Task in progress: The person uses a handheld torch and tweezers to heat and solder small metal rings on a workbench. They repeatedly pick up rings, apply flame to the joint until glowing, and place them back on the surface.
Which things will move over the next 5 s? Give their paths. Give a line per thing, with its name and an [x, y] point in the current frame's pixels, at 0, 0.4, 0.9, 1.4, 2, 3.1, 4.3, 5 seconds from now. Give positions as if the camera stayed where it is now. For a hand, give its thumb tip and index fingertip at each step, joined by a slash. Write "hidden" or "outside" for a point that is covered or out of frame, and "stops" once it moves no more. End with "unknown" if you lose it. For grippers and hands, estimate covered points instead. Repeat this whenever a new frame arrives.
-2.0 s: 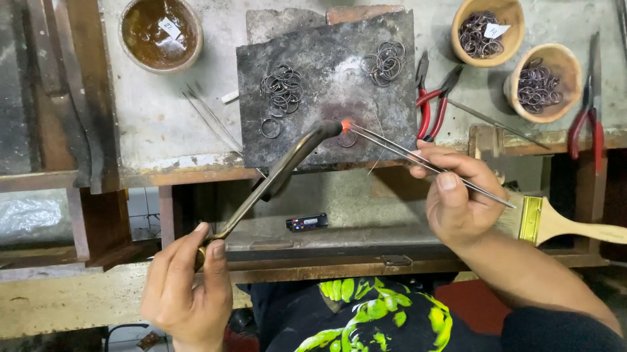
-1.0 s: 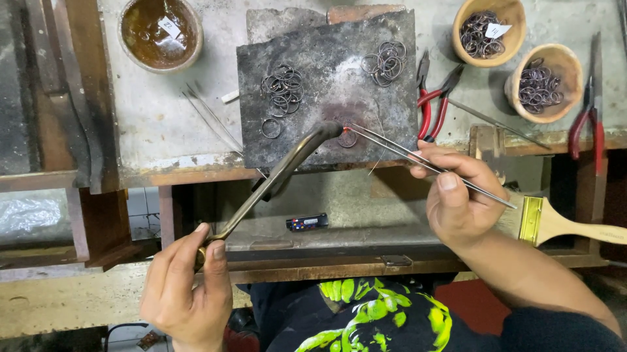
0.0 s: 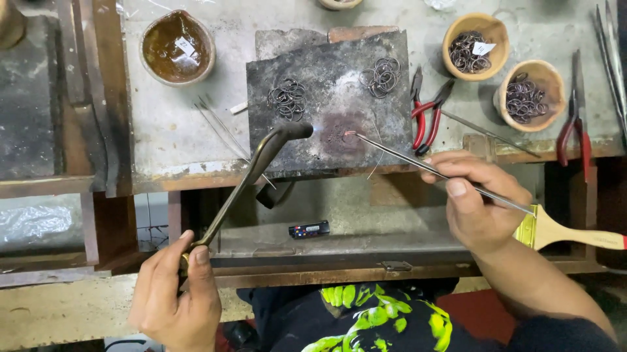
brass gas torch: [240, 191] [249, 187] [244, 190] [243, 190] [242, 190] [246, 191] [237, 191] [263, 199]
long steel tweezers: [443, 175] [450, 166] [457, 180] [463, 194] [468, 185] [438, 173] [452, 135] [440, 153]
small metal ring: [350, 135] [364, 153] [368, 170] [369, 156] [373, 153] [354, 133] [363, 122] [351, 149]
left hand: [198, 248]/[187, 236] [205, 244]/[194, 233] [202, 247]/[190, 235] [201, 250]/[189, 238] [201, 250]/[189, 238] [205, 249]/[193, 237] [197, 252]/[186, 239] [219, 252]/[209, 237]
right hand: [453, 180]/[444, 170] [473, 176]/[464, 166] [474, 190]/[470, 184] [474, 201]/[473, 197] [482, 199]/[475, 186] [450, 175]/[436, 163] [466, 125]/[452, 124] [469, 163]/[454, 151]

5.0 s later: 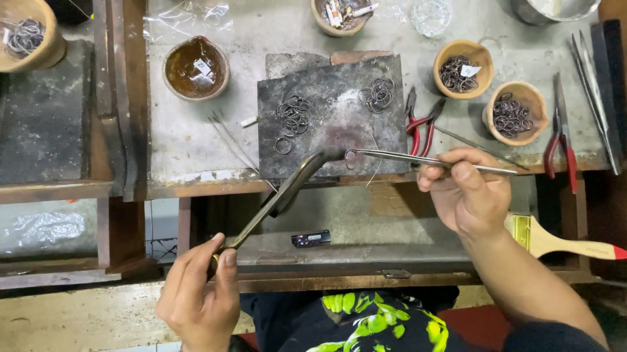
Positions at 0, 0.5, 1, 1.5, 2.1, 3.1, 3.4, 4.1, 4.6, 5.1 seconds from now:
brass gas torch: [270, 203] [259, 200] [257, 197] [251, 197] [239, 196] [186, 205] [200, 204] [268, 198] [271, 199] [275, 201]
long steel tweezers: [434, 162] [438, 170] [444, 170] [468, 163] [481, 144] [373, 140] [407, 136] [450, 154] [428, 190] [417, 196]
small metal ring: [352, 159] [357, 165] [365, 165] [384, 143] [397, 95] hidden hidden hidden hidden hidden
small metal ring: hidden hidden hidden hidden hidden hidden [316, 130] [349, 145] stops
left hand: [229, 252]/[219, 238] [217, 251]/[205, 241] [215, 249]/[204, 238] [213, 250]/[202, 239] [202, 251]/[191, 239] [152, 268]/[145, 260] [168, 265]/[157, 255] [224, 249]/[212, 239] [230, 247]/[218, 239] [231, 247]/[220, 237]
right hand: [460, 171]/[447, 160] [460, 177]/[447, 171] [470, 174]/[456, 168] [479, 159]/[465, 153] [493, 148]/[485, 134] [356, 139]/[356, 129] [391, 132]/[387, 124] [435, 154]/[436, 144] [424, 192]/[430, 184] [410, 197]/[418, 190]

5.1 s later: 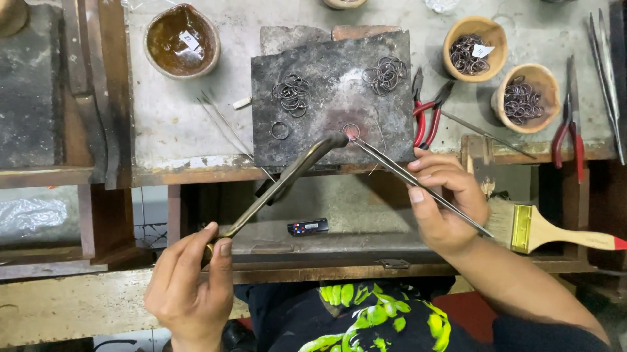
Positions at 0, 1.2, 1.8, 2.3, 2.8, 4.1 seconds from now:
brass gas torch: [270, 191] [272, 183] [265, 183] [269, 184] [272, 184] [257, 187]
long steel tweezers: [423, 188] [422, 186] [422, 187] [423, 186] [424, 187] [451, 165]
thin solder wire: [383, 142] [383, 142] [383, 142] [383, 142] [383, 142] [379, 157]
left hand: [224, 240]/[211, 229] [228, 232]/[213, 224] [219, 235]/[203, 226] [221, 236]/[207, 226] [225, 233]/[210, 224] [210, 242]/[196, 229]
right hand: [415, 189]/[423, 181] [418, 189]/[424, 181] [415, 187]/[422, 181] [416, 187]/[424, 181] [417, 187]/[425, 181] [448, 164]/[450, 158]

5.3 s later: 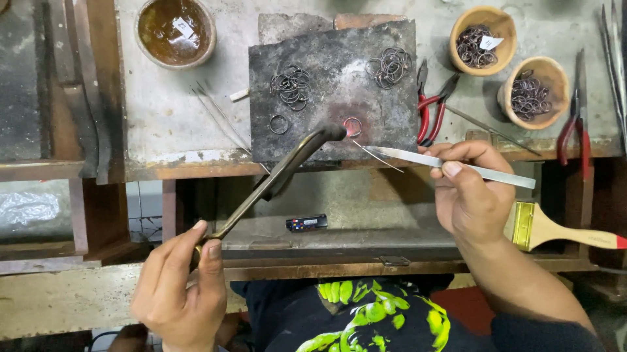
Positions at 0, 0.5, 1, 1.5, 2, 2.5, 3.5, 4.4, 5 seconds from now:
brass gas torch: [266, 183] [274, 186] [265, 183] [271, 187] [271, 187] [279, 187] [275, 186] stops
long steel tweezers: [449, 165] [447, 164] [446, 162] [446, 161] [447, 158] [448, 160] [448, 157] [450, 157] [472, 164]
thin solder wire: [376, 157] [376, 159] [375, 156] [375, 157] [376, 155] [378, 158] [378, 154] [380, 152] [392, 138]
left hand: [213, 240]/[200, 226] [219, 240]/[207, 227] [211, 240]/[199, 226] [216, 239]/[205, 227] [215, 242]/[203, 228] [226, 236]/[214, 225] [219, 237]/[208, 225] stops
right hand: [449, 167]/[450, 159] [447, 167]/[445, 157] [447, 164]/[445, 154] [446, 164]/[444, 154] [446, 161]/[445, 153] [448, 162]/[446, 155] [447, 158]/[445, 152] [451, 159]/[450, 149] [462, 158]/[470, 151]

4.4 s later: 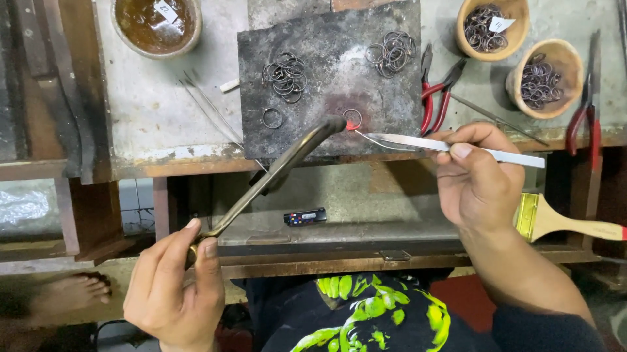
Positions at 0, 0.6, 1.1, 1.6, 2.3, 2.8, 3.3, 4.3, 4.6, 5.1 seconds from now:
long steel tweezers: [455, 150] [478, 157] [454, 172] [443, 172] [440, 172] [439, 171] [438, 171] [438, 170] [438, 170] [489, 178]
thin solder wire: [380, 145] [393, 130] stops
right hand: [456, 152]/[455, 141] [468, 152]/[477, 144] [458, 175]/[462, 164] [443, 172]/[452, 167] [439, 171]/[447, 166] [439, 172]/[448, 167] [437, 171]/[445, 167] [439, 171]/[446, 166] [437, 170]/[445, 166] [473, 164]/[479, 158]

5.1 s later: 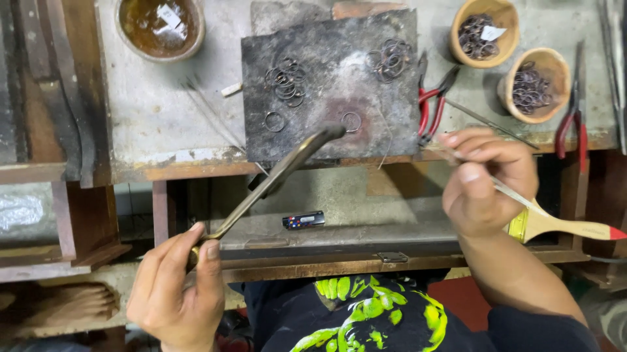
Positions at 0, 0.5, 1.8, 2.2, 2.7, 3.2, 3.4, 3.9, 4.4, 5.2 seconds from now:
brass gas torch: [263, 186] [219, 177] [225, 190] [229, 197] [238, 207] [237, 205] [237, 201] [243, 186] [243, 185] [240, 175]
long steel tweezers: [485, 179] [515, 148] [466, 128] [466, 128] [466, 128] [466, 128] [466, 128] [466, 128] [467, 112] [554, 93]
small black lighter: [304, 220] [304, 220] [294, 215] [336, 218] [334, 201] [318, 206] [309, 211] [327, 231] stops
left hand: [209, 240]/[197, 228] [183, 243]/[169, 227] [184, 260]/[170, 245] [185, 271]/[171, 254] [187, 279]/[173, 260] [189, 276]/[173, 259] [188, 268]/[172, 255] [194, 247]/[178, 240] [195, 248]/[180, 243] [196, 239]/[179, 233]
right hand: [469, 166]/[474, 160] [519, 160]/[515, 143] [306, 219]/[297, 205] [327, 227]/[302, 212] [348, 153]/[310, 186] [320, 170]/[300, 205] [308, 217]/[303, 203] [433, 177]/[437, 153] [440, 172]/[446, 150] [580, 90]/[581, 83]

